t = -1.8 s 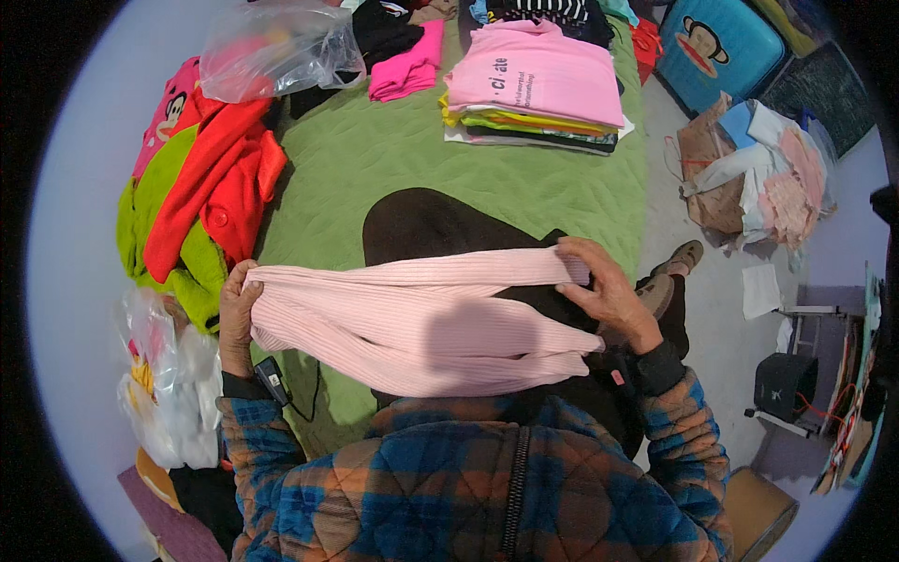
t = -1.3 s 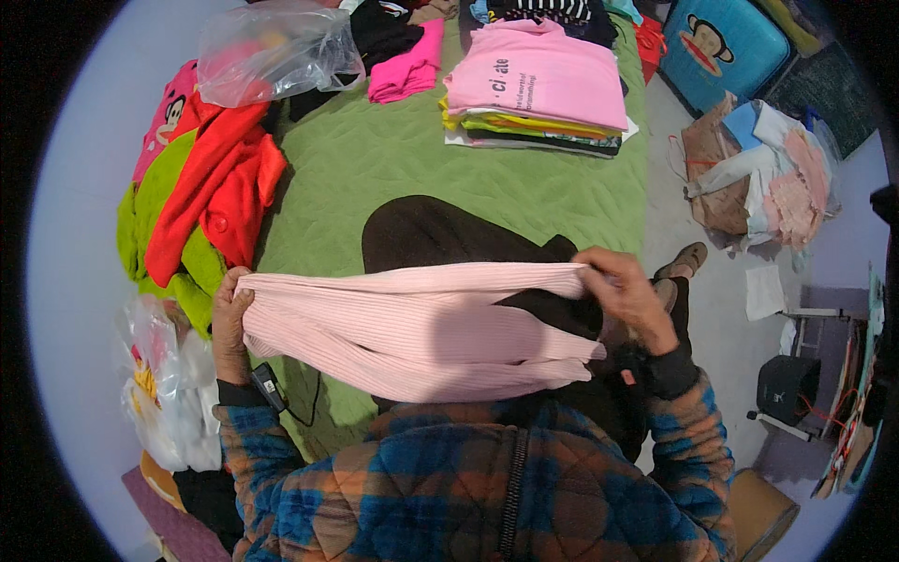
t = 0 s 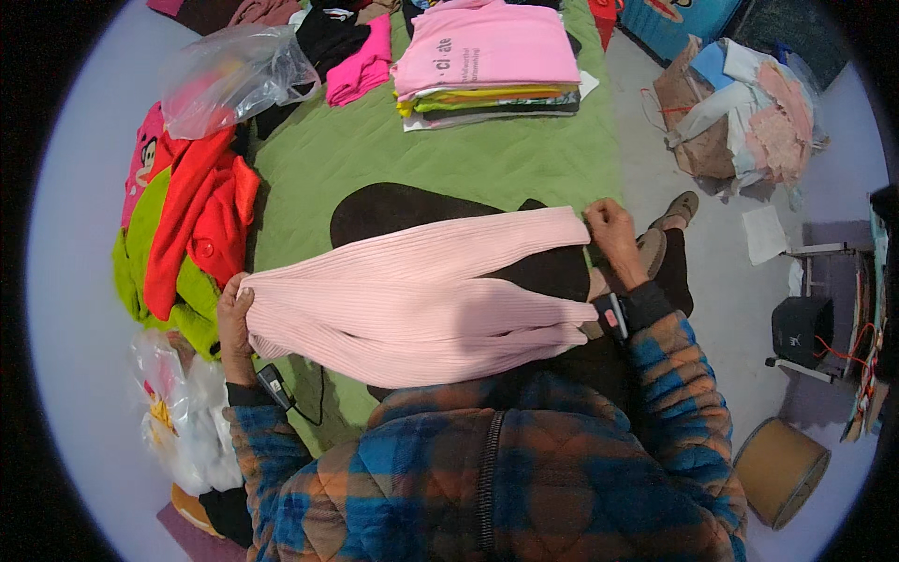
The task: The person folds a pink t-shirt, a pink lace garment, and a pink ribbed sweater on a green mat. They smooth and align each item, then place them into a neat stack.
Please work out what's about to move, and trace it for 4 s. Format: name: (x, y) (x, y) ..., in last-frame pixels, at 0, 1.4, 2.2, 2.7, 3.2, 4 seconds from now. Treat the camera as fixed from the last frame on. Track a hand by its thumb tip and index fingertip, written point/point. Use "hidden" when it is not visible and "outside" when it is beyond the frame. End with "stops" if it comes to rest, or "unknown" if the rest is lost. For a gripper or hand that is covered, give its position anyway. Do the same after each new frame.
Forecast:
pink ribbed sweater: (407, 302) (348, 293) (399, 284) (395, 282) (379, 280) (318, 288)
left hand: (250, 290)/(249, 277) (255, 277)/(254, 266) (260, 278)/(261, 270) (263, 279)/(264, 271) (266, 284)/(266, 274) (207, 250)/(209, 233)
right hand: (586, 208)/(593, 211) (552, 232)/(560, 227) (594, 227)/(585, 226) (565, 216)/(570, 231) (574, 204)/(572, 198) (782, 111)/(780, 84)

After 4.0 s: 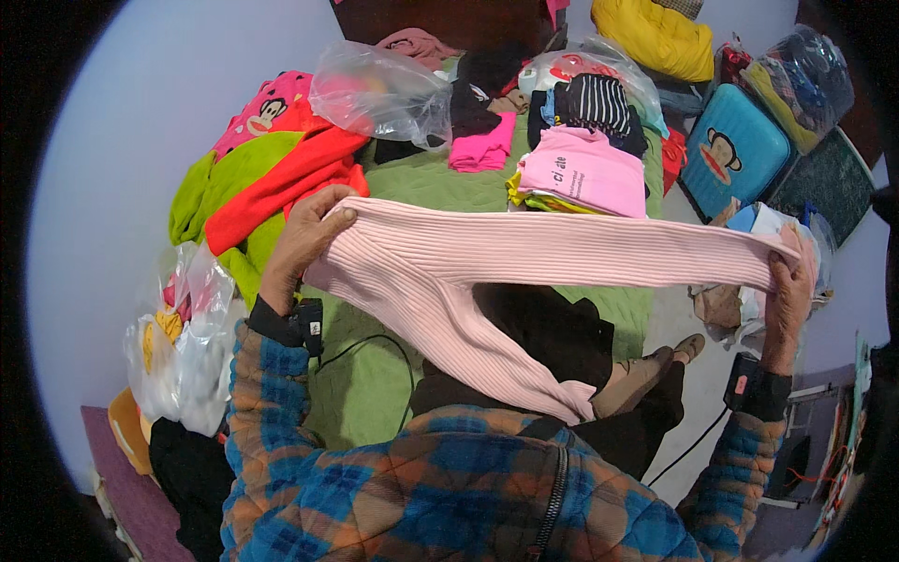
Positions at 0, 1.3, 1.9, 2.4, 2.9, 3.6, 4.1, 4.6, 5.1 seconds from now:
pink ribbed sweater: (442, 288) (677, 146) (561, 218) (485, 270) (478, 283) (476, 287) (495, 287) (512, 269) (488, 283)
right hand: (775, 256)/(779, 237) (868, 363)/(872, 353) (820, 281)/(824, 271) (651, 239)/(653, 238) (631, 284)/(633, 285) (627, 287)/(628, 286) (623, 287)/(625, 287) (527, 338)/(529, 328) (572, 314)/(583, 305)

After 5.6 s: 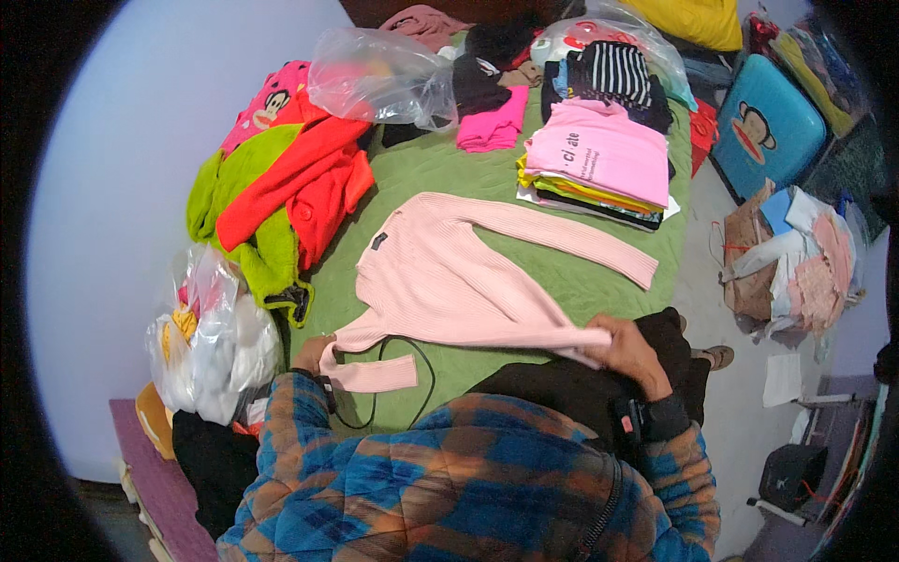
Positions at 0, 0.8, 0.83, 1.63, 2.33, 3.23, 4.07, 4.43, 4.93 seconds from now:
pink ribbed sweater: (464, 281) (447, 295) (448, 295) (459, 268) (499, 254) (487, 270) (479, 270) (483, 269) (484, 279)
left hand: (335, 342)/(336, 343) (355, 301)/(349, 303) (358, 298)/(352, 299) (383, 213)/(378, 207) (470, 284)/(476, 256) (432, 362)/(441, 355) (366, 295)/(361, 291) (437, 327)/(442, 329) (414, 359)/(409, 354)
right hand: (582, 354)/(583, 342) (636, 266)/(644, 254) (635, 268)/(644, 255) (740, 266)/(740, 264) (614, 347)/(616, 320) (534, 349)/(535, 344) (510, 351)/(503, 341) (506, 354)/(503, 347) (534, 361)/(531, 352)

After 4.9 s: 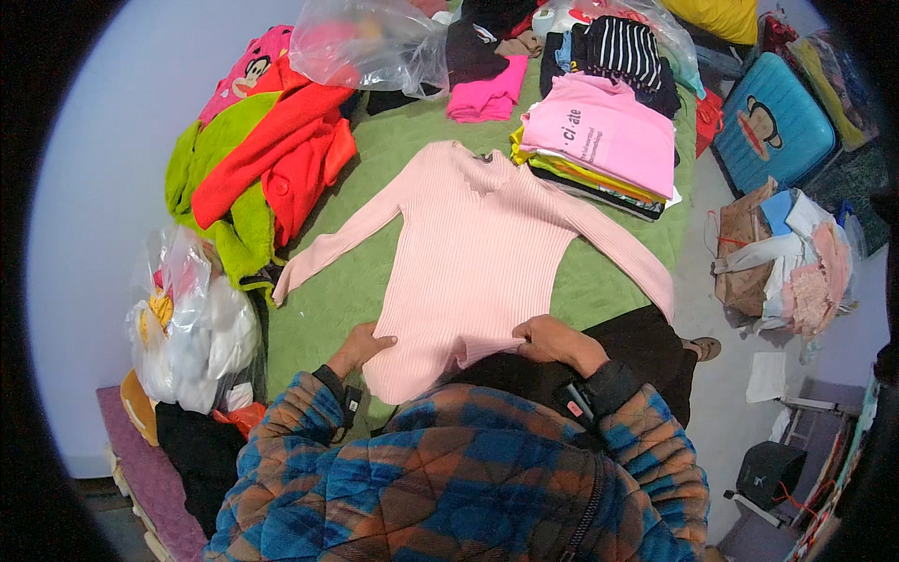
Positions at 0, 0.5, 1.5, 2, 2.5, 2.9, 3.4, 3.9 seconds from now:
left hand: (395, 340)/(390, 334) (382, 321)/(371, 312) (400, 242)/(397, 260) (364, 241)/(357, 253) (355, 238)/(348, 248) (351, 237)/(344, 247) (358, 237)/(353, 246) (381, 268)/(379, 282)
right hand: (520, 348)/(517, 339) (492, 348)/(483, 340) (549, 267)/(555, 284) (587, 267)/(594, 279) (609, 271)/(616, 284) (614, 273)/(621, 285) (609, 270)/(618, 283) (565, 273)/(582, 263)

